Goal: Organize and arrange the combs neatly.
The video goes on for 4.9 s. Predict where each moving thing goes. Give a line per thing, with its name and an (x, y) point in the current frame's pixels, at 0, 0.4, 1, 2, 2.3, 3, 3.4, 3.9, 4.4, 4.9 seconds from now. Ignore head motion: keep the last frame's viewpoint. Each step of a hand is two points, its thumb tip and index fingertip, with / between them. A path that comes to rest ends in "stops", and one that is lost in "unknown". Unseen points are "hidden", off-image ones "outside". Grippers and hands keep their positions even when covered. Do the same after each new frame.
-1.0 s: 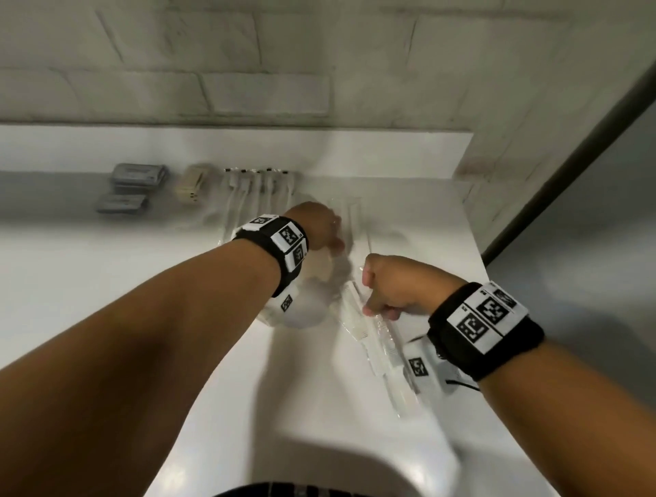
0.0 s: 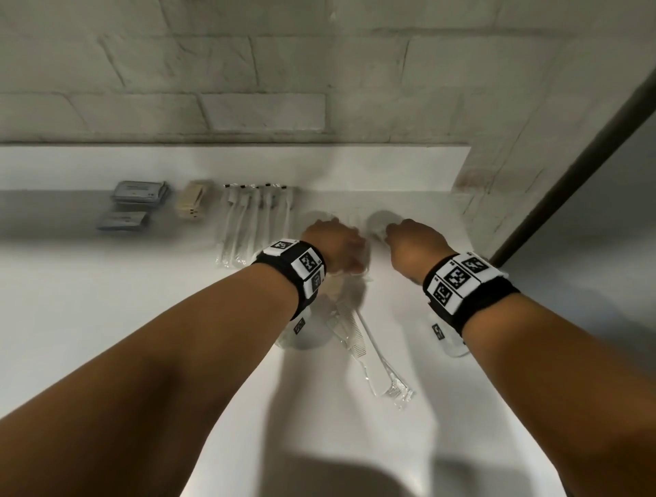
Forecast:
white comb in clear wrapper: (387, 244) (392, 247) (390, 251) (372, 244) (384, 240) (384, 240) (384, 240) (384, 240) (384, 240) hidden
white comb in clear wrapper: (366, 350) (366, 350) (366, 350) (366, 350) (368, 344) (422, 254) (406, 246) stops
white comb in clear wrapper: (377, 369) (377, 369) (377, 369) (377, 369) (377, 369) (377, 369) (377, 369) (377, 369) (381, 335) (440, 240)
left hand: (361, 268)/(353, 262) (354, 254)/(355, 223) (361, 266)/(353, 263) (335, 265)/(326, 255) (338, 265)/(331, 239) (390, 260)/(382, 238) (387, 266)/(377, 250) (385, 263)/(372, 253) (387, 225)/(377, 225) (404, 237)/(400, 233)
right hand: (398, 245)/(392, 236) (404, 235)/(396, 213) (385, 266)/(372, 228) (363, 265)/(373, 245) (356, 338)/(353, 287) (414, 275)/(409, 237) (406, 269)/(401, 229) (376, 295)/(389, 285) (355, 316)/(362, 291) (449, 238)/(431, 228)

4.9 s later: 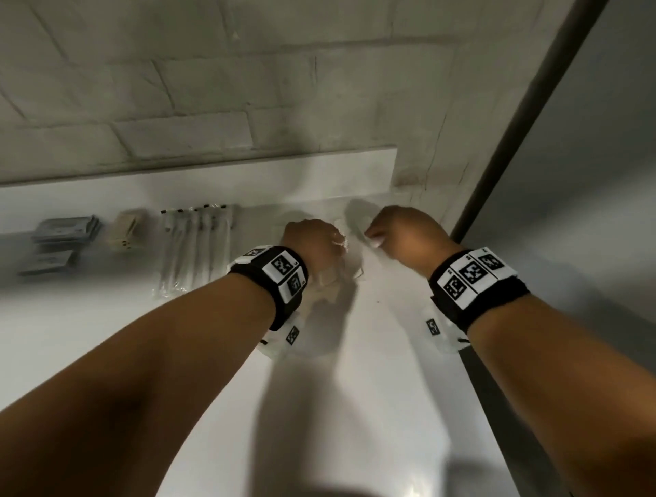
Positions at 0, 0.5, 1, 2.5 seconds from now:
white comb in clear wrapper: (372, 242) (379, 256) (376, 254) (333, 258)
left hand: (342, 243)/(341, 239) (359, 270)/(348, 258) (356, 254)/(348, 242) (312, 263)/(308, 250)
right hand: (383, 239)/(367, 231) (381, 268)/(373, 247) (385, 261)/(369, 238) (332, 273)/(328, 264)

